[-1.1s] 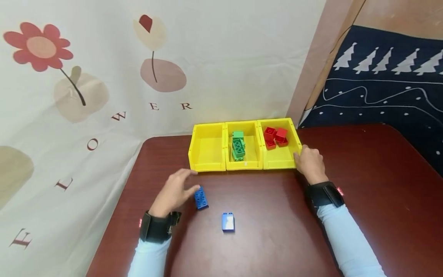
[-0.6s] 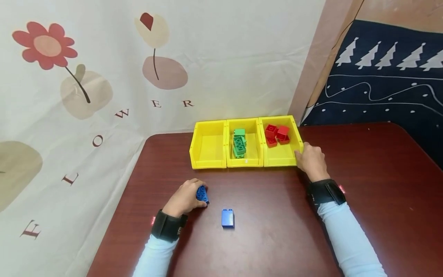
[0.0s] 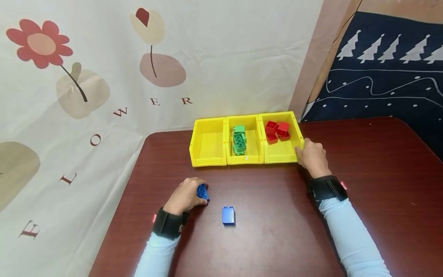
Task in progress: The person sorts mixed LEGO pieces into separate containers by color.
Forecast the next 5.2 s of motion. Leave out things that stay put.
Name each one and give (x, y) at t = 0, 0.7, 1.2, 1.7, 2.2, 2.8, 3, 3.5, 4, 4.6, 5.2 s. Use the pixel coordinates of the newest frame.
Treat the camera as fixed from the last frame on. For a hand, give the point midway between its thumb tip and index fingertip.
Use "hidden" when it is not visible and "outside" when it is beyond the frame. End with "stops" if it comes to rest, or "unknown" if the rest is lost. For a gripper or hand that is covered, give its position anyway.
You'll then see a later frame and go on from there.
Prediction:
long blue LEGO brick: (203, 192) (203, 159) (214, 139) (216, 142) stops
square blue LEGO block: (228, 215) (228, 215) (228, 215) (228, 215) (228, 215) (228, 215) (228, 215) (228, 213) (222, 204) (208, 152) (209, 134)
left hand: (208, 195) (206, 159) (216, 139) (219, 143) (220, 142) (214, 166) (222, 190) (234, 215) (225, 206) (212, 155) (213, 136)

